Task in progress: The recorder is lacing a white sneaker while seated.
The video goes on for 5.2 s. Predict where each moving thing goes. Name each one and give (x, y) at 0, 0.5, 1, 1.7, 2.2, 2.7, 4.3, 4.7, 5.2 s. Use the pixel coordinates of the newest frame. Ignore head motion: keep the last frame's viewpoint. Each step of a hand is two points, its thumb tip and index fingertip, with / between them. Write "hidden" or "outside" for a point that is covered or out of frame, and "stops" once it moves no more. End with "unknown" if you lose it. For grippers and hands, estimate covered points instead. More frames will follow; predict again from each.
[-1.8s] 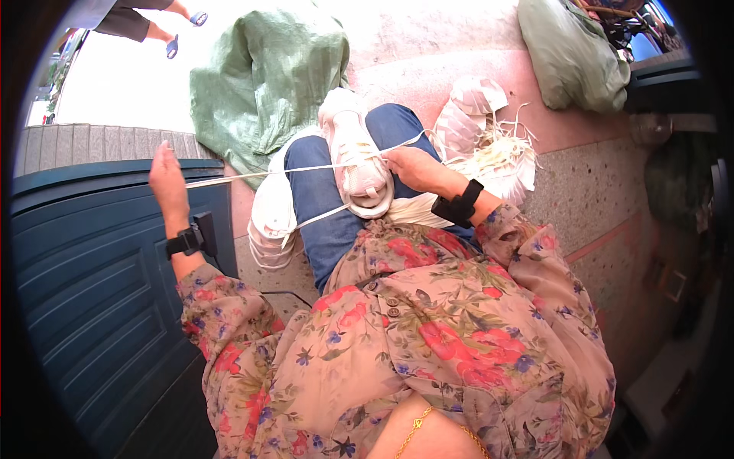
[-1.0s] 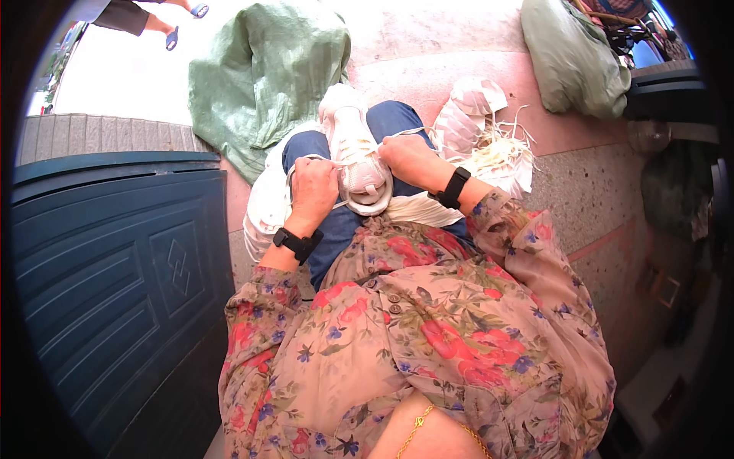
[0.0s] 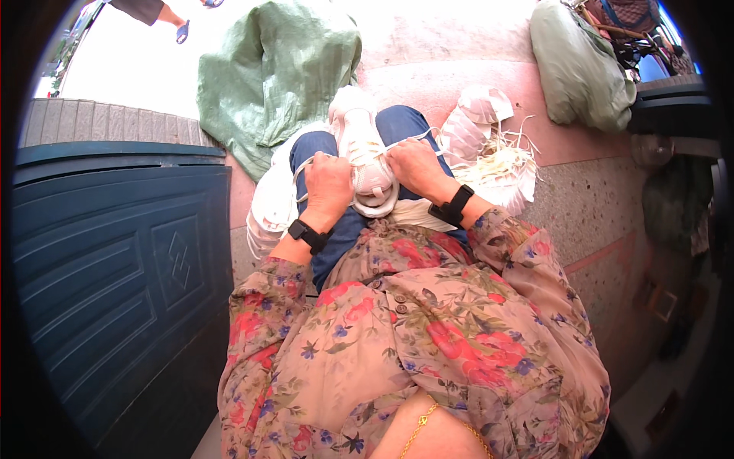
flat white shoelace: (367, 156) (364, 158) (401, 143) (367, 153) (399, 154) (354, 162) (364, 158) stops
left hand: (349, 170)/(345, 171) (352, 183)/(344, 179) (394, 148)/(392, 127) (393, 113)/(378, 95) (343, 150)/(343, 128) (338, 157)/(335, 138) (259, 135)/(268, 142) (336, 181)/(341, 180) (337, 179)/(339, 183)
right hand: (390, 162)/(396, 162) (397, 165)/(403, 165) (391, 167)/(387, 161) (379, 138)/(379, 141) (589, 54)/(560, 33) (363, 175)/(357, 181) (434, 122)/(429, 122) (408, 164)/(410, 168) (396, 171)/(398, 171)

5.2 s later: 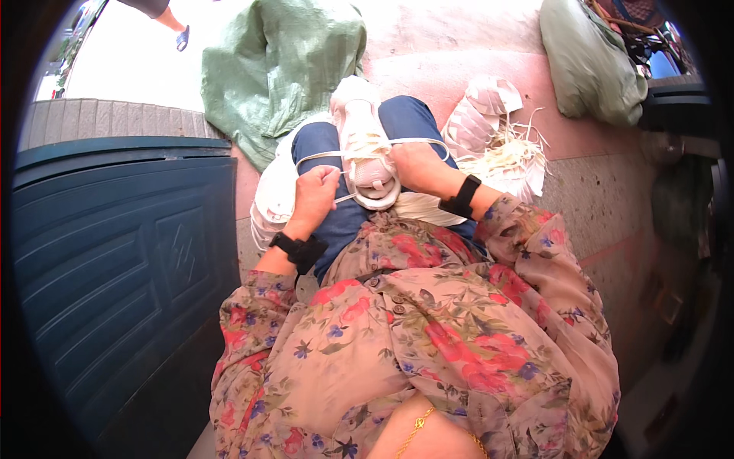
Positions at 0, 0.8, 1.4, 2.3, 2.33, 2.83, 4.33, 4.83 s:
white sneaker upper: (275, 189) (275, 189) (275, 189) (275, 189) (275, 189) hidden (288, 161) (365, 152)
flat white shoelace: (366, 149) (364, 152) (363, 150) (368, 150) (368, 150) (408, 146) stops
left hand: (337, 172)/(339, 175) (352, 174)/(343, 175) (353, 180)/(353, 177) (362, 139)/(363, 145) (363, 132)/(364, 138) (314, 111)/(317, 111) (237, 181)/(250, 187) (291, 203)/(286, 219)
right hand: (398, 163)/(400, 163) (400, 167)/(400, 163) (398, 167)/(398, 166) (379, 137)/(376, 138) (375, 131)/(372, 131) (401, 97)/(404, 88) (272, 191)/(267, 178) (391, 163)/(377, 150)

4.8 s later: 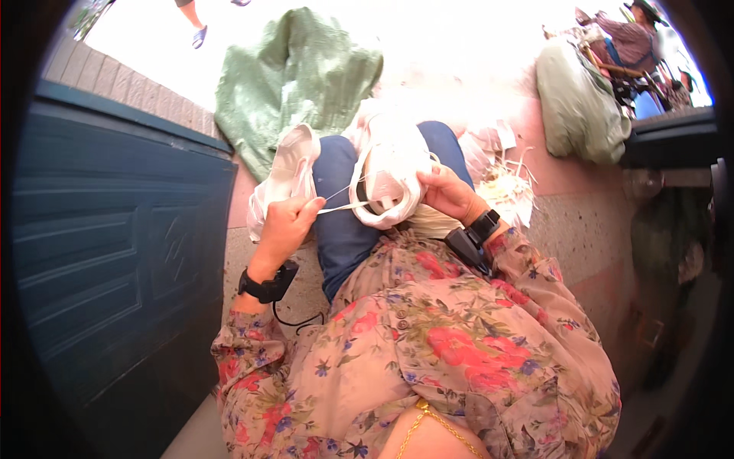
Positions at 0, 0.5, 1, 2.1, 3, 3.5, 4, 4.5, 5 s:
white sneaker upper: (388, 166) (391, 169) (391, 168) (393, 165) (401, 159) stops
flat white shoelace: hidden hidden hidden hidden hidden hidden (454, 216) (435, 171) (438, 206)
left hand: (318, 201)/(308, 218) (367, 192)/(353, 190) (371, 197)/(360, 199) (376, 208)/(372, 207) (401, 200)/(402, 194) (385, 221)/(381, 222) (444, 228)/(442, 221) (401, 179)/(405, 186) (389, 187)/(384, 190)
right hand: (418, 175)/(403, 164) (425, 180)/(416, 180) (417, 189)/(419, 185) (415, 192)/(410, 182) (419, 191)/(427, 190) (473, 204)/(471, 195) (465, 224)/(463, 217) (473, 171)/(469, 157) (435, 160)/(428, 152)

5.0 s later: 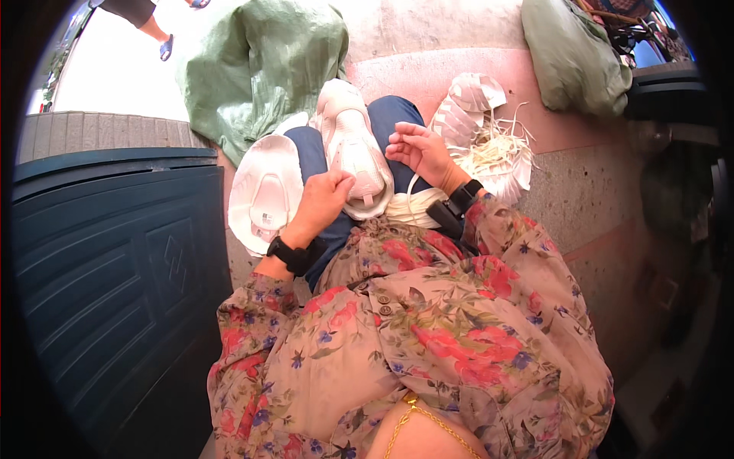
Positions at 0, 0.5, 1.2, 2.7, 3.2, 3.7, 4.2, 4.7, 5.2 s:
flat white shoelace: (411, 189) (395, 183) (361, 143) (348, 138) (355, 141) (343, 136) (352, 141) stops
left hand: (354, 178)/(352, 181) (399, 185)/(393, 193) (354, 145)/(347, 144) (350, 145)/(346, 136) (233, 127)/(235, 124) (63, 231)/(65, 225) (317, 152)/(317, 145) (332, 149)/(330, 152) (332, 145)/(329, 147)
right hand: (403, 138)/(394, 132) (395, 165)/(384, 164) (376, 143)/(375, 144) (358, 142)/(351, 138) (419, 143)/(419, 129) (655, 131)/(655, 125) (404, 142)/(403, 144) (381, 143)/(387, 144) (378, 143)/(377, 140)

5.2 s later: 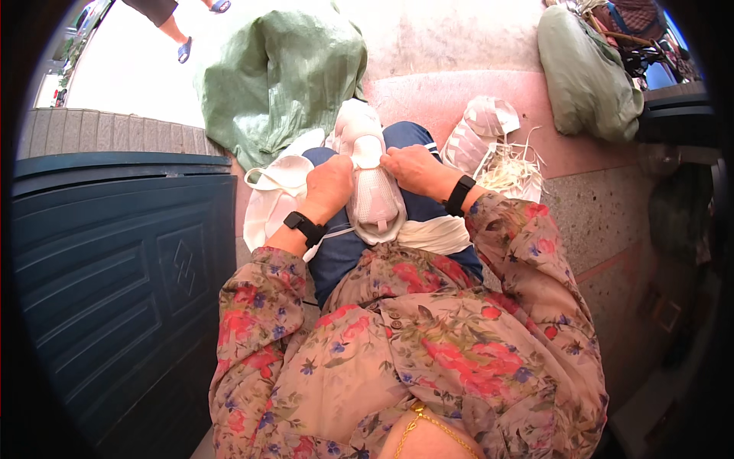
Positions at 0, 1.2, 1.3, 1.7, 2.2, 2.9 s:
left hand: (347, 167)/(344, 169) (354, 175)/(358, 174) (355, 174)/(358, 173) (357, 172)/(358, 169) (359, 172)/(356, 173) (418, 198)/(417, 193)
right hand: (393, 168)/(392, 164) (392, 181)/(388, 177) (393, 181)/(390, 177) (360, 207)/(362, 200) (366, 176)/(371, 174) (408, 155)/(396, 160)

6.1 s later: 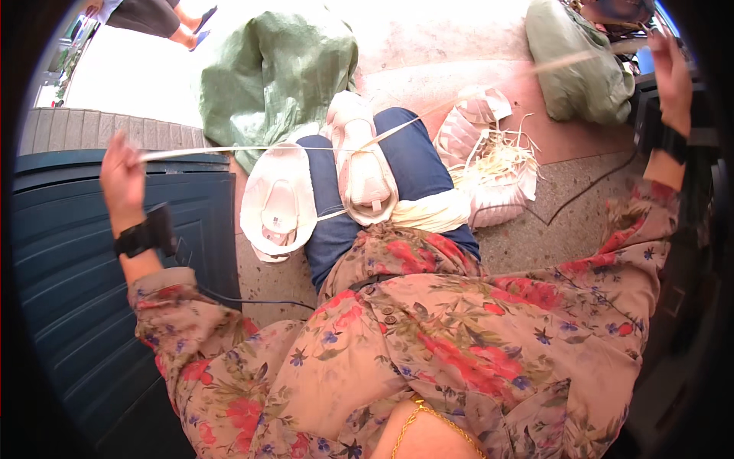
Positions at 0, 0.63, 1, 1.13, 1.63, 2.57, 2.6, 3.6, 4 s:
white sneaker upper: (361, 161) (361, 160) (361, 160) (361, 160) (360, 161) (361, 161) (361, 161) (354, 177) (362, 163)
flat white shoelace: (362, 148) (361, 158) (361, 157) (361, 157) (360, 156) (361, 158) (361, 159) (418, 128) (401, 145)
left hand: (117, 143)/(122, 142) (341, 169)/(341, 170) (338, 169)/(340, 166) (341, 174)/(341, 172) (335, 164)/(335, 163) (340, 177)/(339, 175) (339, 177)/(339, 175) (384, 145)/(388, 136) (363, 145)/(361, 136)
right hand: (668, 59)/(662, 51) (394, 160)/(394, 161) (393, 157)/(390, 153) (393, 157)/(390, 153) (388, 160)/(385, 159) (389, 165)/(390, 164) (388, 165)/(390, 164) (387, 152)/(379, 153) (635, 36)/(644, 54)

